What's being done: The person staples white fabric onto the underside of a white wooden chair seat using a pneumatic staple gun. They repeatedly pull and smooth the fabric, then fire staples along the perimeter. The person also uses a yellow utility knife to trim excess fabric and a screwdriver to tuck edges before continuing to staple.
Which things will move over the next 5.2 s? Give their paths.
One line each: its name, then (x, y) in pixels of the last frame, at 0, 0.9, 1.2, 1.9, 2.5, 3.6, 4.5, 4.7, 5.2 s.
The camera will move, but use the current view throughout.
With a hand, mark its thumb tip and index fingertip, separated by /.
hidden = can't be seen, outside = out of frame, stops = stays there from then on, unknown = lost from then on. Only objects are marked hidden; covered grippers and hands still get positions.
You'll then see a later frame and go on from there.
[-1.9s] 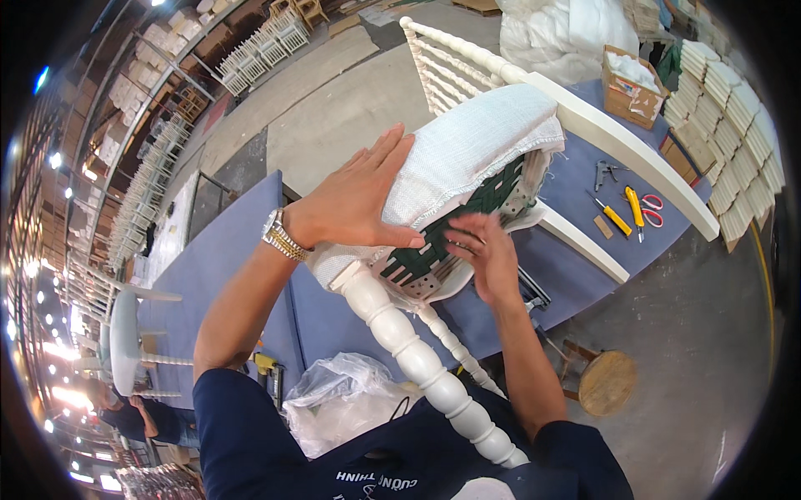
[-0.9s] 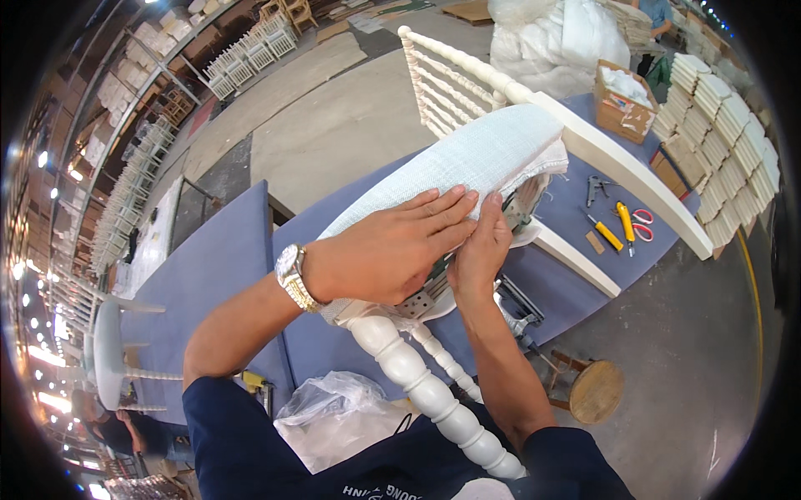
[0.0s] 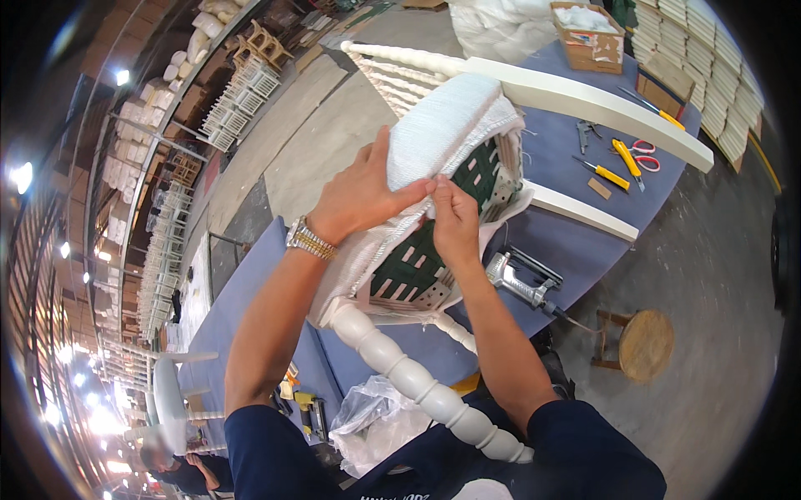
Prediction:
white wooden chair with upholstered seat: (444, 200) (437, 204) (434, 201) (438, 201) (423, 206) (438, 199) (405, 235) (406, 237) (471, 205)
silver pneumatic staple gun: (522, 279) (511, 230) (477, 223) (474, 230) (501, 239) (461, 250) (524, 276) (518, 271) (534, 278)
left hand: (427, 188)/(375, 131) (426, 198)/(372, 135) (417, 202)/(371, 133) (405, 211)/(379, 129) (370, 155)/(367, 159) (386, 230)/(370, 143) (446, 385)/(437, 334) (490, 381)/(484, 357) (456, 382)/(437, 365)
right hand: (439, 181)/(418, 195) (490, 244)/(500, 220) (461, 245)/(469, 218) (451, 253)/(462, 218) (472, 259)/(480, 235) (446, 275)/(447, 240) (518, 286)/(512, 265) (525, 276)/(518, 262) (606, 189)/(610, 172)

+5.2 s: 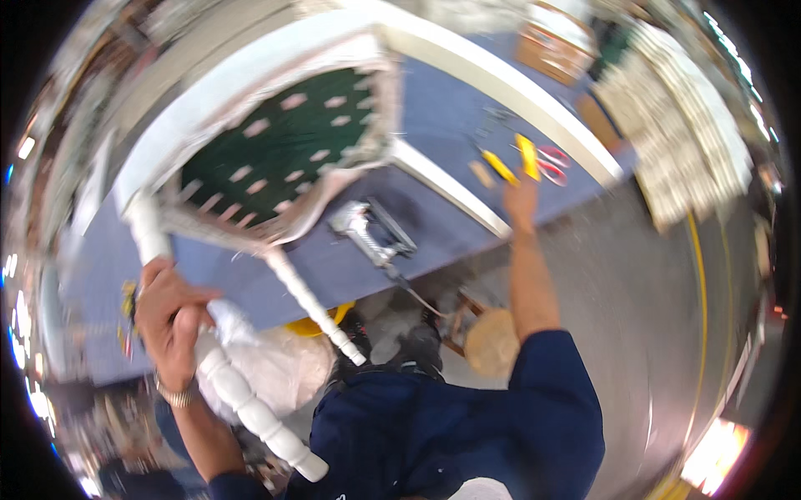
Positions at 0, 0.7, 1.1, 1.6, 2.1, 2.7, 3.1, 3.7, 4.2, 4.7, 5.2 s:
white wooden chair with upholstered seat: (275, 131) (205, 153) (265, 123) (266, 118) (266, 117) (269, 115) (267, 119) (262, 121) (260, 124) (250, 131) (257, 123)
yellow-handled screwdriver: (497, 165) (376, 200) (243, 186) (244, 184) (244, 187) (247, 180) (252, 178) (245, 179) (248, 172) (473, 287) (243, 221)
left hand: (198, 313)/(211, 292) (230, 268)/(224, 227) (202, 121)/(201, 76) (212, 137)/(192, 78) (211, 137)/(192, 79) (214, 135)/(201, 77) (214, 136)/(201, 81) (207, 135)/(202, 83) (209, 124)/(205, 75) (160, 108)/(178, 70) (190, 158)/(182, 89)
right hand: (506, 182)/(518, 169) (382, 203)/(390, 178) (275, 192)/(280, 163) (279, 195)/(276, 166) (280, 199)/(274, 168) (269, 192)/(273, 164) (274, 180)/(268, 161) (260, 187)/(268, 183) (280, 146)/(261, 192) (488, 281)/(475, 275) (273, 225)/(280, 194)

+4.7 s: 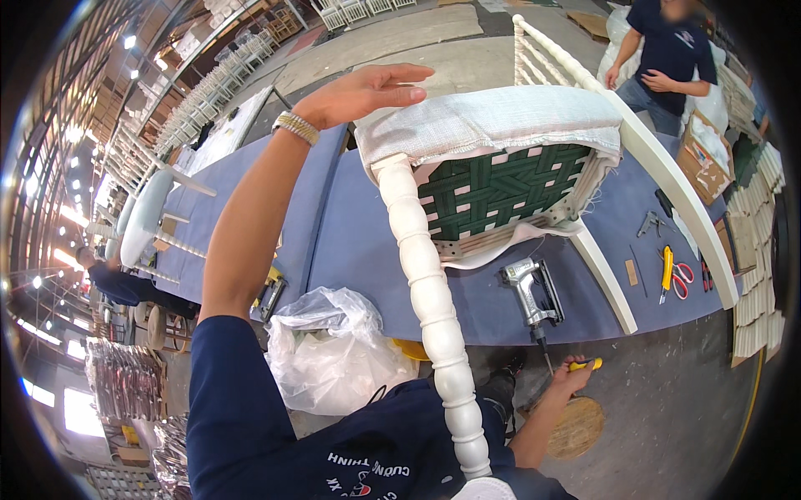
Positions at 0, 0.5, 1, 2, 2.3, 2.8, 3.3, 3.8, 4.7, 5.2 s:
yellow-handled screwdriver: (586, 365) (508, 250) (499, 225) (501, 230) (495, 221) (475, 223) (481, 213) (511, 236) (452, 182) (431, 157)
left hand: (424, 104)/(428, 75) (423, 164)/(422, 94) (424, 165)/(423, 91) (421, 163)/(423, 92) (424, 161)/(428, 93) (422, 165)/(426, 97) (424, 163)/(424, 93) (431, 166)/(430, 91) (441, 134)/(440, 111) (429, 140)/(430, 112)
right hand: (595, 363)/(587, 355) (476, 258)/(496, 233) (459, 240)/(473, 217) (463, 248)/(477, 220) (460, 231)/(474, 208) (467, 221)/(455, 213) (459, 217)/(465, 207) (467, 222)/(470, 224) (478, 166)/(477, 176) (450, 178)/(449, 189)

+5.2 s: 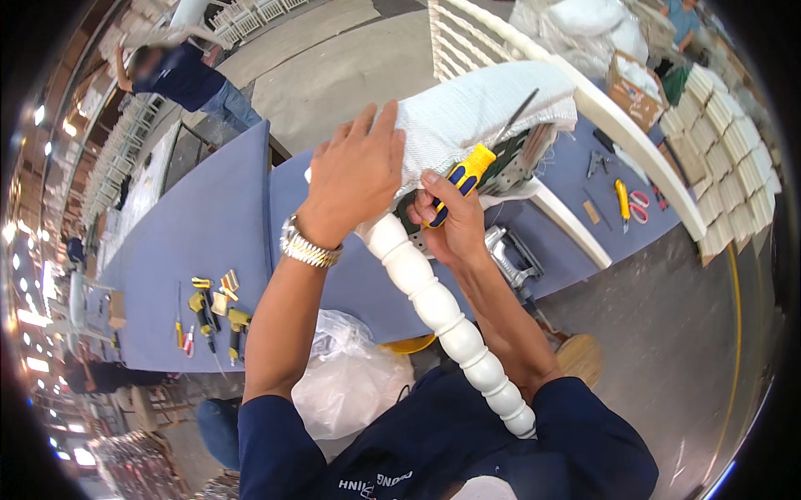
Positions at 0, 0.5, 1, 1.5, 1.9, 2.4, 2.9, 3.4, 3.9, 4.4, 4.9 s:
silver pneumatic staple gun: (513, 256) (513, 256) (513, 256) (513, 256) (513, 256) (513, 256) (513, 256) (513, 256) (512, 250) (511, 210) (487, 206)
yellow-handled screwdriver: (472, 170) (477, 166) (448, 185) (464, 177) (449, 178) (489, 175) (569, 236) (591, 202) stops
left hand: (397, 138)/(388, 106) (393, 120)/(394, 104) (396, 124)/(394, 108) (393, 126)/(391, 109) (396, 129)/(393, 110) (402, 130)/(399, 103) (431, 131)/(423, 84) (426, 96)/(417, 74) (464, 159)/(433, 80) (439, 161)/(426, 83) (409, 158)/(440, 88)
right hand: (428, 174)/(428, 185) (415, 176)/(430, 196) (401, 196)/(403, 205) (400, 190)/(403, 199) (413, 188)/(420, 201) (423, 174)/(426, 189) (544, 238)/(551, 240) (530, 201)/(531, 192) (499, 263)/(507, 239) (474, 228)/(492, 203) (458, 234)/(476, 196)

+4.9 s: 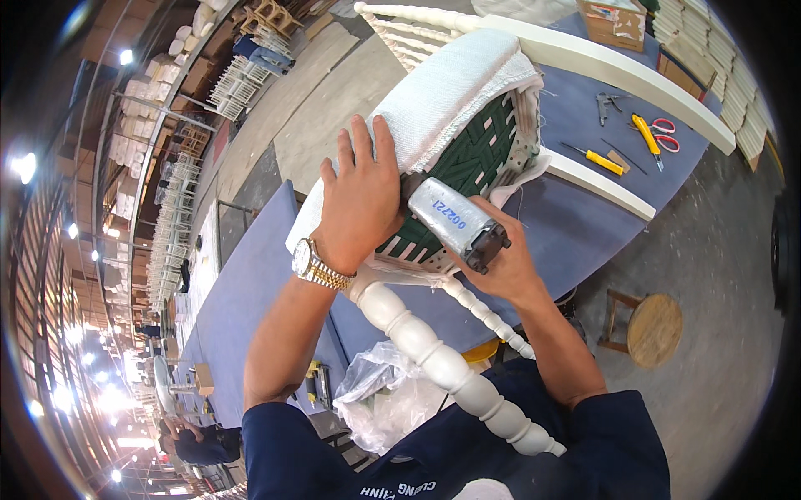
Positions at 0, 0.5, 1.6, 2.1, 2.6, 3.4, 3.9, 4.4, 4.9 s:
silver pneumatic staple gun: (453, 221) (452, 222) (464, 230) (449, 230) (438, 235) (456, 249) (432, 247) (435, 242) (455, 260)
left hand: (381, 194)/(375, 118) (392, 187)/(376, 120) (397, 194)/(362, 114) (391, 198)/(362, 116) (384, 210)/(395, 117) (385, 206)/(352, 130) (374, 216)/(349, 132) (386, 230)/(374, 135) (373, 208)/(348, 139)
right hand: (448, 253)/(450, 210) (449, 253)/(447, 201) (449, 258)/(453, 219) (445, 261)/(448, 219) (437, 265)/(434, 216) (443, 266)/(448, 238) (436, 275)/(434, 230) (439, 270)/(439, 227) (443, 273)/(445, 249)

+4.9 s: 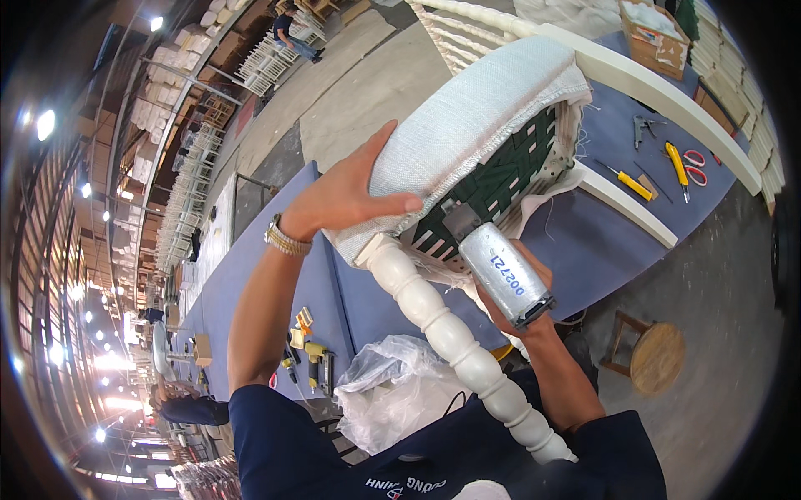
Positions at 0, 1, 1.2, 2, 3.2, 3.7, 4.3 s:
silver pneumatic staple gun: (501, 267) (490, 267) (488, 274) (460, 269) (461, 275) stops
left hand: (414, 201)/(392, 127) (403, 212)/(392, 130) (407, 210)/(388, 137) (406, 222)/(384, 130) (440, 161)/(405, 112) (445, 163)/(406, 116) (435, 163)/(396, 118)
right hand: (476, 276)/(481, 253) (467, 281)/(473, 253) (465, 285)/(471, 262) (452, 295)/(459, 239) (444, 302)/(450, 255) (443, 302)/(447, 250) (443, 306)/(446, 257)

